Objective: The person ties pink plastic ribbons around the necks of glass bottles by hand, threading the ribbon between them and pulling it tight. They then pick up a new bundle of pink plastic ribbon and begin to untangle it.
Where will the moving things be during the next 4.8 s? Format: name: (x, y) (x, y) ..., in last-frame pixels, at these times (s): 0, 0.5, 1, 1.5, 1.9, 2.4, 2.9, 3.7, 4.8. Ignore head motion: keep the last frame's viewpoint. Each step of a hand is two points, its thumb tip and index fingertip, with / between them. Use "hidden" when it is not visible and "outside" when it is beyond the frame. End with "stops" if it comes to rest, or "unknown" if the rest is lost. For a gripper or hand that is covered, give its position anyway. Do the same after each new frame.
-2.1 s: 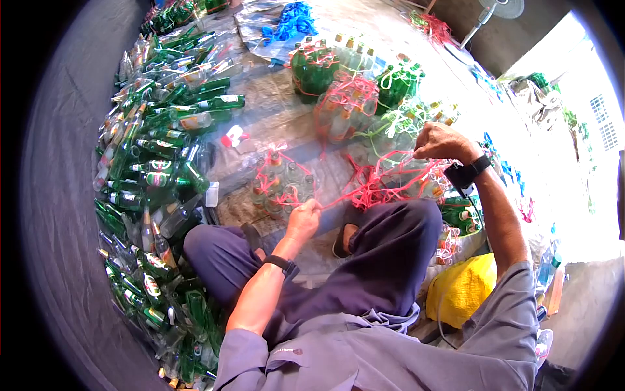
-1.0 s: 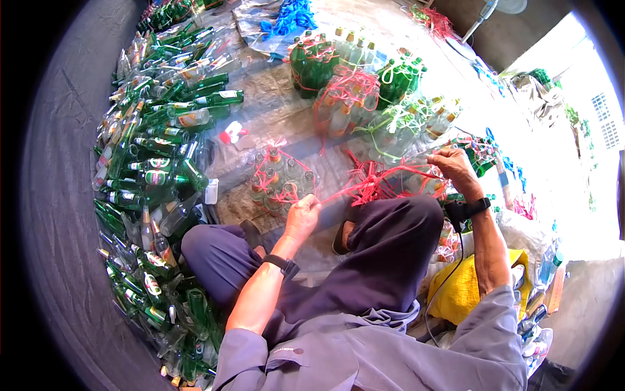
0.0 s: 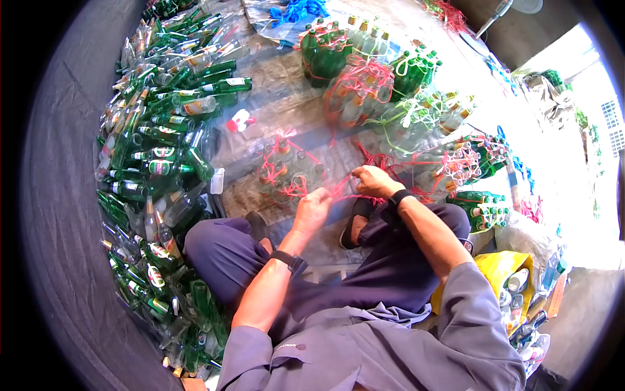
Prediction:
pink plastic ribbon: (344, 190) (334, 197) (355, 180) (356, 184) (334, 199) (343, 208) (342, 218) (317, 193) (322, 183)
left hand: (328, 197)/(329, 198) (328, 195)/(329, 197) (328, 194)/(327, 198) (330, 198)/(331, 199) (333, 199)/(333, 198) (338, 209)/(336, 205) (340, 225)/(340, 224) (305, 199)/(300, 176) (314, 186)/(317, 172)
right hand: (361, 181)/(353, 173) (337, 203)/(334, 198) (383, 156)/(382, 157) (393, 161)/(386, 151) (342, 209)/(330, 196) (352, 217)/(350, 207) (330, 211)/(327, 208) (326, 191)/(329, 193) (325, 177)/(328, 177)

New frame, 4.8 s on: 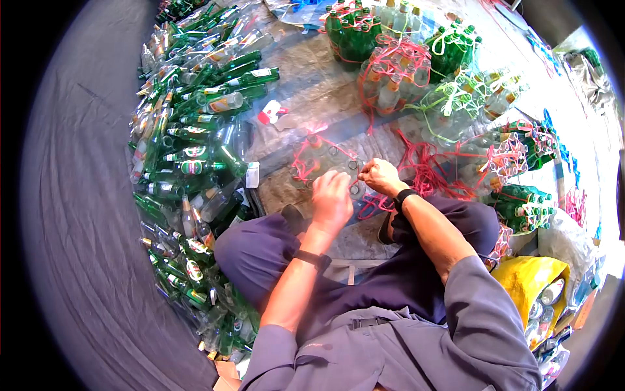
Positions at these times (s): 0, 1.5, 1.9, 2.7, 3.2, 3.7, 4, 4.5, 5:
pink plastic ribbon: (354, 183) (355, 178) (346, 183) (342, 180) (344, 179) (351, 181) (352, 182) (344, 194) (346, 185)
left hand: (345, 189)/(347, 173) (346, 184)/(352, 167) (332, 183)/(333, 174) (320, 173)/(324, 171) (320, 173)/(322, 170) (338, 195)/(324, 171) (337, 197)/(304, 173) (317, 196)/(297, 167) (318, 197)/(297, 170)
right hand: (359, 175)/(363, 174) (356, 177)/(361, 179) (359, 177)/(358, 179) (359, 179)/(357, 180) (362, 177)/(365, 179) (373, 174)/(373, 175) (369, 179)/(373, 181) (355, 192)/(362, 196) (359, 182)/(365, 183)

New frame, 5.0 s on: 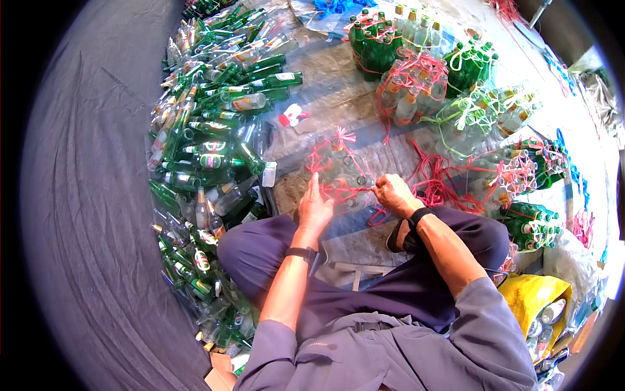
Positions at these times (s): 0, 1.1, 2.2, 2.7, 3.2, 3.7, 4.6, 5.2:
pink plastic ribbon: (359, 190) (364, 185) (358, 174) (361, 169) (358, 168) (357, 168) (352, 178) (348, 179)
bundle of clear glass bottles: (339, 174) (336, 169) (330, 168) (330, 165) (329, 164) (331, 164) (338, 167) (338, 167)
left hand: (332, 198)/(314, 171) (359, 189)/(348, 174) (353, 185)/(346, 170) (354, 183)/(343, 165) (356, 180)/(347, 158) (356, 179)/(348, 161) (345, 180)/(342, 178) (333, 183)/(332, 182)
right hand: (373, 187)/(378, 188) (374, 179)/(377, 179) (366, 166)/(371, 165) (363, 158)/(365, 157) (359, 163)/(365, 164) (358, 167)/(368, 163) (362, 166)/(366, 166) (362, 170)/(366, 170)

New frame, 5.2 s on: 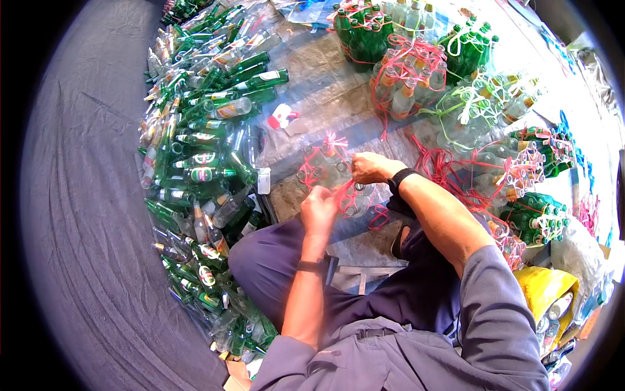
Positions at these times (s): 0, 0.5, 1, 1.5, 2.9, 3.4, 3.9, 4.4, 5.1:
pink plastic ribbon: (345, 188) (343, 188) (343, 186) (347, 183) (334, 195) (337, 187) (338, 183) (335, 182) (325, 184)
bundle of clear glass bottles: (334, 177) (334, 177) (334, 178) (334, 180) (319, 182) (316, 178) (317, 174) (315, 174) (307, 174)
left hand: (328, 195)/(327, 194) (323, 193)/(324, 191) (326, 192)/(324, 193) (327, 196)/(326, 193) (300, 200)/(289, 192) (338, 194)/(308, 178) (331, 187)/(309, 177) (329, 188)/(318, 170) (327, 189)/(315, 175)
right hand: (360, 175)/(363, 174) (357, 175)/(362, 174) (358, 172)/(359, 171) (365, 158)/(366, 158) (351, 188)/(358, 189) (350, 175)/(353, 174) (347, 172)/(353, 171) (349, 175)/(355, 174) (318, 162)/(322, 161)

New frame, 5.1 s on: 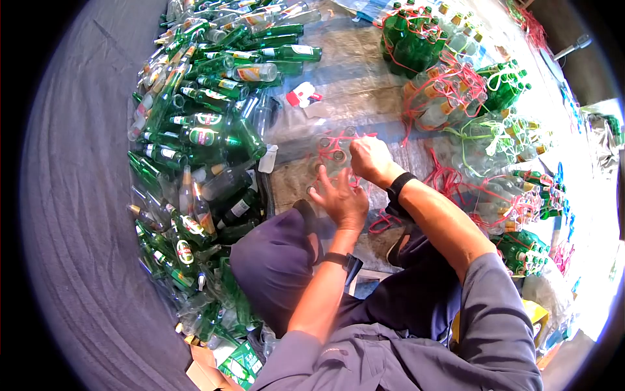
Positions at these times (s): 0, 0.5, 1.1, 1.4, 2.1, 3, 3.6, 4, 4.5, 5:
pink plastic ribbon: (355, 180) (364, 162) (366, 162) (367, 161) (367, 163) (360, 161) (352, 160) (355, 157) (365, 157) (372, 158)
left hand: (356, 185)/(347, 167) (359, 186)/(354, 169) (360, 181)/(357, 165) (353, 162)/(358, 140) (358, 160)/(356, 139) (339, 159)/(341, 152) (328, 148)/(332, 145) (330, 144)/(333, 142) (361, 168)/(346, 149) (359, 179)/(352, 146)
right hand: (354, 154)/(357, 154) (371, 149)/(372, 149) (377, 162)/(377, 165) (375, 164)/(371, 164) (373, 168)/(369, 168) (372, 156)/(379, 163) (367, 159)/(373, 165) (368, 154)/(373, 161) (380, 149)/(384, 153) (379, 157)/(384, 159)

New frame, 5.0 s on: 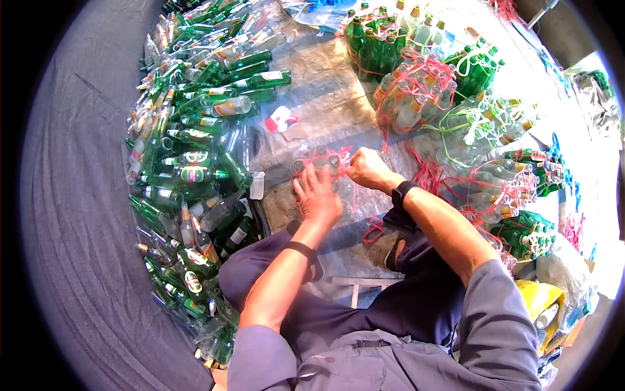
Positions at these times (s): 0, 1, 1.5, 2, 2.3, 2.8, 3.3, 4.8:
pink plastic ribbon: (343, 173) (355, 185) (356, 185) (360, 186) (355, 183) (342, 164) (345, 165) (347, 167)
left hand: (335, 194)/(323, 164) (345, 198)/(333, 169) (340, 188)/(328, 169) (337, 187)/(330, 170) (337, 187)/(329, 171) (335, 186)/(327, 171) (336, 182)/(327, 165) (343, 175)/(340, 166)
right hand: (349, 170)/(355, 171) (367, 180)/(370, 181) (366, 178)/(370, 181) (371, 185)/(377, 186) (367, 178)/(371, 181) (346, 151)/(353, 154) (345, 158)/(351, 157) (346, 161)/(355, 156)

